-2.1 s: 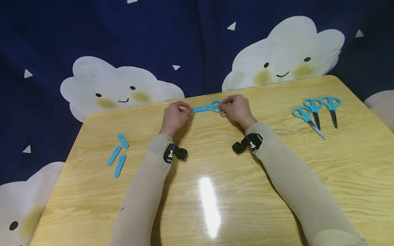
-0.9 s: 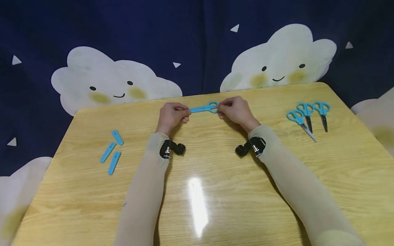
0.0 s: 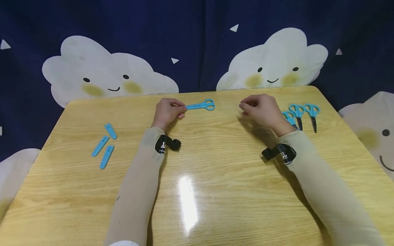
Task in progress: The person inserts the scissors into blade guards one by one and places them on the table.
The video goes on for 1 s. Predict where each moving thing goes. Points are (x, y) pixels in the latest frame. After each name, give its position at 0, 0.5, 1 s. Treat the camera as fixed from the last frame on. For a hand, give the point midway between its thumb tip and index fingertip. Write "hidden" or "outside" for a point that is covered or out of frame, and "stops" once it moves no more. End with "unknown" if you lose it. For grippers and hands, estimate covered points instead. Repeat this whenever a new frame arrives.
right hand: (241, 105) (255, 104) unknown

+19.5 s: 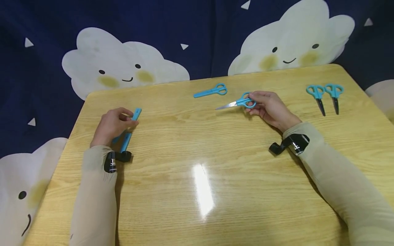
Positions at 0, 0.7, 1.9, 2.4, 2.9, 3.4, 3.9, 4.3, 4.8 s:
blue plastic blade guard: (135, 116) (136, 114) (138, 116) (139, 117) (139, 115) (145, 113) (149, 111) (153, 110) (154, 104)
left hand: (137, 119) (134, 117) (136, 120) (137, 120) (136, 119) (141, 115) (146, 113) (151, 114) (151, 109)

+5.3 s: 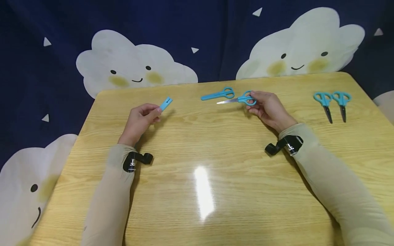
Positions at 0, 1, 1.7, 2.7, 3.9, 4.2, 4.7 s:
blue plastic blade guard: (165, 105) (168, 106) (173, 107) (186, 104) (202, 102) (204, 101) hidden
left hand: (163, 109) (165, 108) (169, 107) (181, 103) (195, 101) (197, 101) unknown

